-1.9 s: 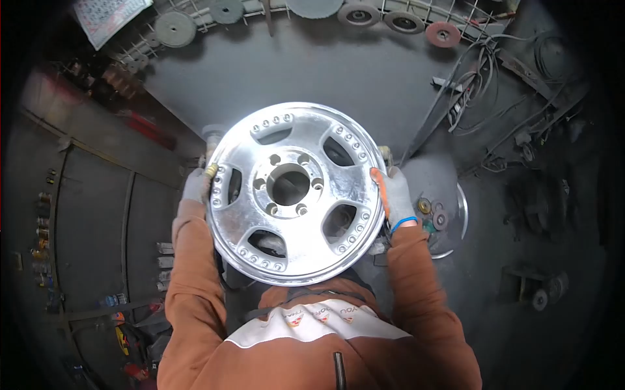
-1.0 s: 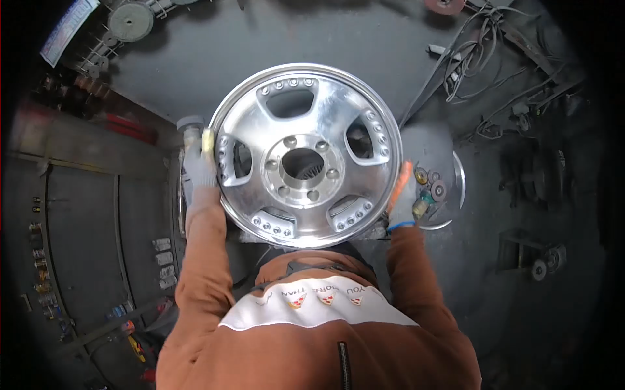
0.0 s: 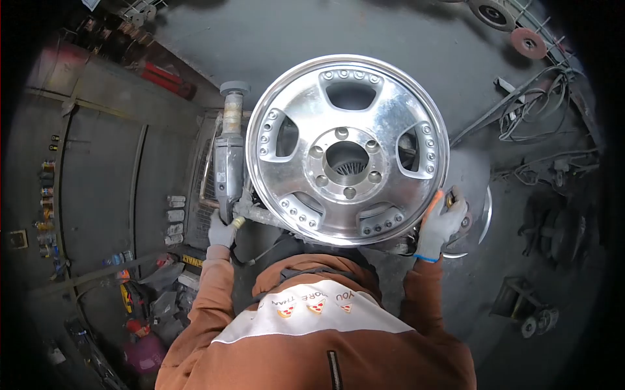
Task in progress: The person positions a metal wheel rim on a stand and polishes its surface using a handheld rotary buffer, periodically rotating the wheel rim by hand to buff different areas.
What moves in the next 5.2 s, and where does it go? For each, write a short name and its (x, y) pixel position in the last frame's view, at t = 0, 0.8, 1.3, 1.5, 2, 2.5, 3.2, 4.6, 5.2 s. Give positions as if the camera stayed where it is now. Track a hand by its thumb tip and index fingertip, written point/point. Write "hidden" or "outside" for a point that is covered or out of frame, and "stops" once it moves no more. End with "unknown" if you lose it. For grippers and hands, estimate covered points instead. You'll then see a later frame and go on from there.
gray handheld rotary buffer: (229, 156) (214, 162) (216, 161) (218, 160) (215, 153) (223, 155) (208, 244) (310, 323) (297, 313)
left hand: (241, 219)/(217, 209) (203, 202)/(203, 188) (218, 211)/(232, 208) (218, 210)/(233, 208) (217, 208)/(232, 204) (226, 116)/(234, 115) (160, 210)/(180, 190) (295, 274)/(304, 266) (271, 262)/(278, 251)
right hand: (442, 192)/(453, 190) (213, 222)/(226, 211) (215, 225)/(222, 218) (214, 226)/(220, 219) (217, 218)/(237, 213) (224, 221)/(237, 211) (253, 289)/(257, 273) (329, 337)/(340, 314) (321, 327)/(331, 309)

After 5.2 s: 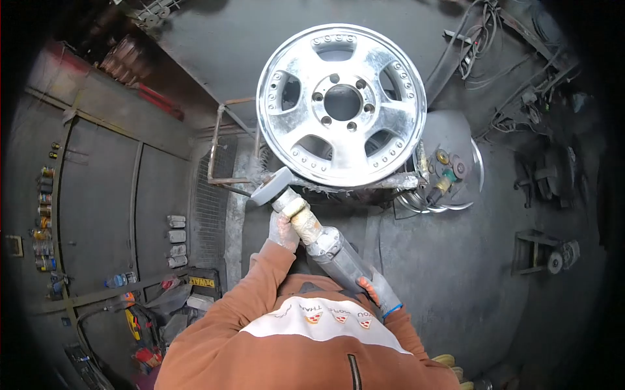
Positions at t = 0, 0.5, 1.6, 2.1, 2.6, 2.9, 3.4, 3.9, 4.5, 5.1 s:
gray handheld rotary buffer: (330, 249) (367, 249) (355, 252) (363, 255) (374, 257) (341, 246) (376, 257) (343, 248) (375, 255) (323, 250)
left hand: (291, 205)/(296, 197) (352, 194)/(353, 193) (344, 201)/(343, 199) (358, 209)/(353, 206) (366, 211)/(363, 207) (322, 197)/(325, 194) (370, 204)/(368, 202) (327, 194)/(337, 194) (364, 195)/(373, 200) (317, 189)/(328, 195)
right hand: (357, 278)/(361, 264) (387, 283)/(393, 274) (377, 285)/(375, 284) (380, 289)/(383, 287) (391, 290)/(403, 286) (362, 279)/(371, 273) (392, 298)/(396, 298) (368, 301)/(376, 305) (385, 316)/(392, 320) (325, 316)/(342, 312)

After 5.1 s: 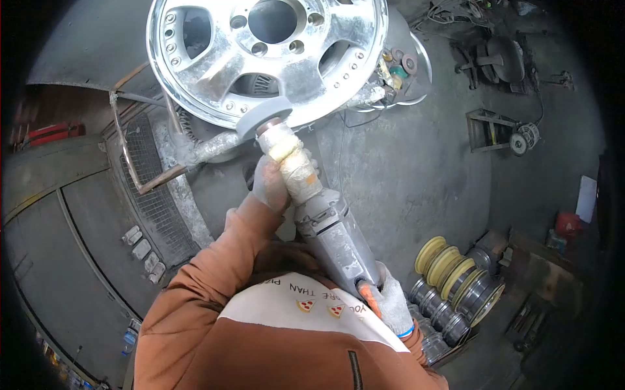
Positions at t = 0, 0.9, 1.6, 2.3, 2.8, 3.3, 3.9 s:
gray handheld rotary buffer: (324, 216) (339, 212) (344, 208) (365, 201) (326, 215) (370, 201) (349, 201)
left hand: (283, 145)/(298, 145) (296, 137)/(316, 140) (308, 131)/(326, 138) (334, 120)/(351, 129) (282, 138)/(305, 141) (339, 128)/(350, 132) (318, 142)/(325, 139)
right hand: (360, 285)/(368, 267) (377, 297)/(391, 262) (378, 301)/(398, 269) (389, 290)/(408, 262) (367, 298)/(387, 258) (397, 270)/(409, 247) (385, 253)/(392, 235)

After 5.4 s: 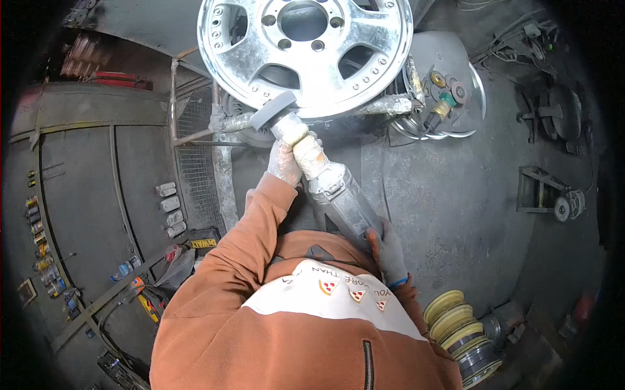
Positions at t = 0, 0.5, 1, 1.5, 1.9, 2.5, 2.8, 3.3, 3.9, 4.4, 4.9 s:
gray handheld rotary buffer: (333, 188) (390, 193) (337, 190) (381, 196) (327, 187) (356, 194) (285, 195) (253, 184) (265, 156) (259, 169) (254, 175)
left hand: (296, 133)/(305, 130) (365, 140)/(367, 136) (302, 143)/(307, 137) (354, 147)/(355, 138) (284, 143)/(292, 135) (328, 146)/(332, 137) (239, 156)/(246, 140) (201, 165)/(213, 153) (206, 157)/(211, 142) (199, 176)/(204, 161) (197, 167)/(206, 147)
right hand: (367, 232)/(382, 217) (418, 235)/(431, 225) (372, 226)/(379, 214) (411, 234)/(422, 223) (362, 224)/(375, 207) (388, 235)/(402, 226) (337, 225)/(348, 211) (415, 83)/(422, 86) (401, 6)/outside outside (317, 204)/(315, 184)

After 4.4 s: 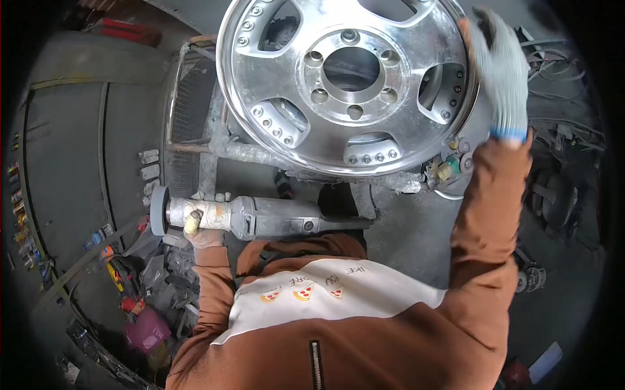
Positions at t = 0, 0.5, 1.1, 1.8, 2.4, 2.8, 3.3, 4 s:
gray handheld rotary buffer: (256, 218) (251, 228) (362, 256) (382, 266) (382, 270) (364, 270) (384, 275) (391, 275)
left hand: (195, 216)/(199, 194) (194, 212)/(205, 187) (346, 211)/(352, 195) (380, 209)/(382, 207) (384, 207)/(387, 208) (356, 205)/(366, 208) (384, 202)/(395, 208) (397, 202)/(404, 208)
right hand: (466, 23)/(482, 10) (304, 264)/(305, 240) (366, 303)/(377, 282) (378, 322)/(390, 308) (375, 335)/(386, 323) (364, 340)/(376, 325) (365, 356)/(383, 338) (372, 349)/(390, 337)

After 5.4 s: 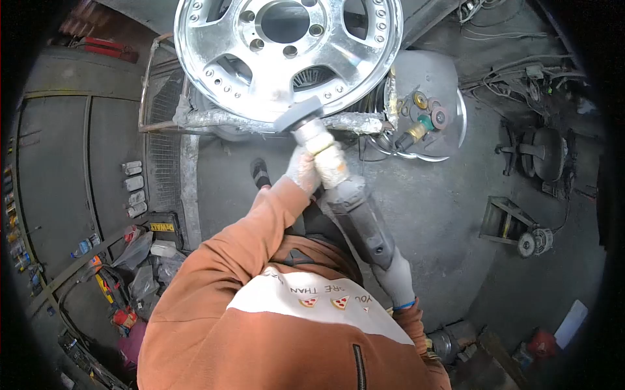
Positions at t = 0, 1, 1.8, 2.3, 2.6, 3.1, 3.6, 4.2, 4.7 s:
gray handheld rotary buffer: (350, 200) (372, 199) (378, 194) (324, 188) (335, 189) (363, 200) (310, 197) (281, 185) (312, 203)
left hand: (322, 141)/(329, 137) (348, 146)/(355, 138) (352, 148)/(356, 136) (283, 150)/(290, 138) (296, 150)/(301, 137) (330, 155)/(337, 144) (275, 148)/(285, 136) (243, 136)/(255, 130) (283, 150)/(291, 143)
right hand: (375, 262)/(385, 245) (391, 257)/(400, 239) (403, 244)/(410, 225) (362, 232)/(368, 213) (372, 235)/(377, 217) (391, 246)/(398, 229) (341, 250)/(351, 231) (316, 244)/(326, 226) (339, 260)/(351, 241)

